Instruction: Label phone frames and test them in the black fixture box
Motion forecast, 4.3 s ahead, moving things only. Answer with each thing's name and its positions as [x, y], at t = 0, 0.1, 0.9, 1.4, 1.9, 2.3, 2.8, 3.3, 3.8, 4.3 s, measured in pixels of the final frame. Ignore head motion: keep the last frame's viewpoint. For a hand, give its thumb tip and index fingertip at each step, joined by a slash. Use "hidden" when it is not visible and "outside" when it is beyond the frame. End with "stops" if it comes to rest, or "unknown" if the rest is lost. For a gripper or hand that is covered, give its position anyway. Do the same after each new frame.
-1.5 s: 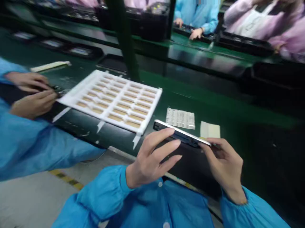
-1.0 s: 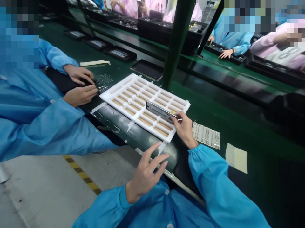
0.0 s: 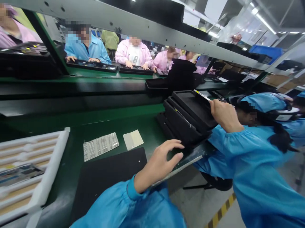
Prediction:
phone frame with yellow tab: [203, 97] [202, 97] [128, 164] [114, 167] [114, 170] [114, 169] [111, 172] [110, 172] [116, 168] [116, 169]
shallow black tray: [195, 109] [195, 109] [138, 95] [95, 115] stops
left hand: [184, 154]/[185, 147] [189, 141]/[184, 128] [132, 157]/[134, 155] [117, 159]/[119, 155] [118, 160]/[118, 157] [117, 160]/[117, 158] [113, 175]/[115, 175] [113, 174]/[117, 171] [114, 170]/[116, 168] [116, 169]/[116, 171]
right hand: [210, 104]/[210, 108] [207, 107]/[206, 110] [143, 112]/[145, 108] [110, 129]/[110, 131] [112, 136]/[112, 139] [113, 122]/[114, 125] [118, 162]/[118, 159] [117, 167]/[119, 168] [129, 163]/[125, 163] [132, 163]/[121, 166]

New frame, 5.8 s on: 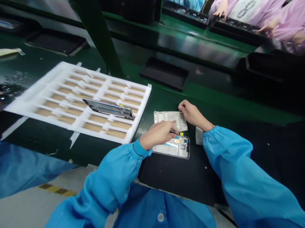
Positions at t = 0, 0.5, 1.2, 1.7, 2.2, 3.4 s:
phone frame with yellow tab: [170, 146] [176, 159] [173, 158] [174, 161] [177, 162] [176, 167]
left hand: [173, 135]/[178, 136] [179, 161]/[187, 157] [174, 160]/[176, 157] [173, 162]/[179, 160] [172, 165]/[177, 163] [171, 169]/[177, 167]
right hand: [182, 106]/[181, 108] [202, 151]/[204, 150] [187, 161]/[183, 160] [187, 167]/[183, 156] [184, 169]/[178, 165] [184, 171]/[177, 169]

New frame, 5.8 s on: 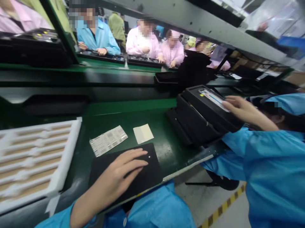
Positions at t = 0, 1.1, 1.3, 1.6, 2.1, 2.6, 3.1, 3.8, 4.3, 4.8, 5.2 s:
phone frame with yellow tab: [214, 100] [142, 158] [143, 160] [140, 159] [141, 163] [141, 166] [141, 166] [131, 162] [124, 160] [125, 160] [127, 161]
shallow black tray: [211, 106] hidden hidden [128, 100] [105, 101] stops
left hand: [139, 169]/[148, 165] [143, 148]/[145, 151] [148, 153]/[148, 153] [144, 153]/[143, 151] [145, 155]/[144, 154] [145, 156]/[143, 155] [145, 157]/[143, 158] [131, 159]/[129, 161] [126, 163]/[128, 156] [124, 159]/[127, 157] [127, 163]/[129, 161]

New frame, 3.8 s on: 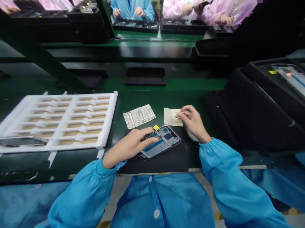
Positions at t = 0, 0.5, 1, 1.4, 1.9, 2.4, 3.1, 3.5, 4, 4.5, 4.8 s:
phone frame with yellow tab: [159, 142] [152, 137] [153, 138] [155, 140] [147, 141] [136, 133] [136, 134] [137, 137] [132, 140] [131, 141] [128, 144]
left hand: [159, 139]/[157, 140] [154, 141]/[157, 135] [153, 137]/[155, 135] [155, 141]/[157, 140] [148, 144]/[156, 140] [138, 124]/[141, 122] [137, 126]/[141, 124] [136, 138]/[141, 132] [127, 145]/[132, 140] [125, 148]/[131, 143] [123, 149]/[130, 144]
right hand: [178, 114]/[183, 113] [160, 141]/[161, 142] [164, 137]/[162, 138] [167, 142]/[159, 140] [165, 143]/[157, 137] [142, 107]/[142, 109] [144, 95]/[146, 97] [147, 135]/[141, 133] [138, 140]/[133, 138] [141, 144]/[130, 137] [138, 147]/[125, 139]

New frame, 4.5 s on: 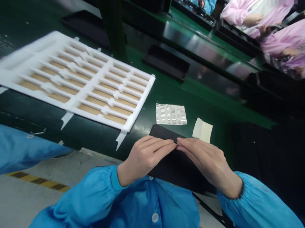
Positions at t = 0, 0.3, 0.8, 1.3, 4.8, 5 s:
phone frame with yellow tab: [175, 143] [174, 147] [176, 149] [176, 149] hidden hidden
left hand: [166, 148]/[176, 146] [167, 151]/[175, 147] [168, 153]/[176, 150] [167, 152]/[176, 151] outside outside/[297, 170]
right hand: [184, 151]/[178, 140] [180, 154]/[174, 141] [184, 153]/[179, 148] [183, 153]/[179, 151] outside outside

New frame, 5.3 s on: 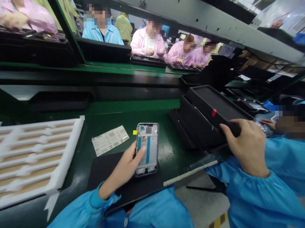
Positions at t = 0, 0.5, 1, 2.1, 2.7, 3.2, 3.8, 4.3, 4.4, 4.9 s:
phone frame with yellow tab: [147, 149] [143, 153] [136, 160] [118, 161] [125, 166] [114, 174] [123, 173] [124, 172] [124, 173] [126, 171]
shallow black tray with red tag: [218, 111] [149, 82] [110, 102] [103, 107] stops
left hand: [146, 147]/[147, 139] [139, 152]/[142, 155] [137, 154]/[136, 157] [121, 152]/[124, 155] [122, 168]/[118, 171] [126, 177]/[129, 173] [126, 171]/[129, 170] [128, 170]/[131, 170] [129, 169]/[131, 168] [122, 162]/[128, 161]
right hand: [222, 124]/[226, 120] [157, 105]/[158, 95] [130, 111]/[130, 108] [124, 115]/[128, 118] [136, 150]/[133, 148] [130, 170]/[131, 171] [139, 166]/[138, 166] [142, 170]/[131, 172] [142, 170]/[129, 171] [133, 146]/[128, 145]

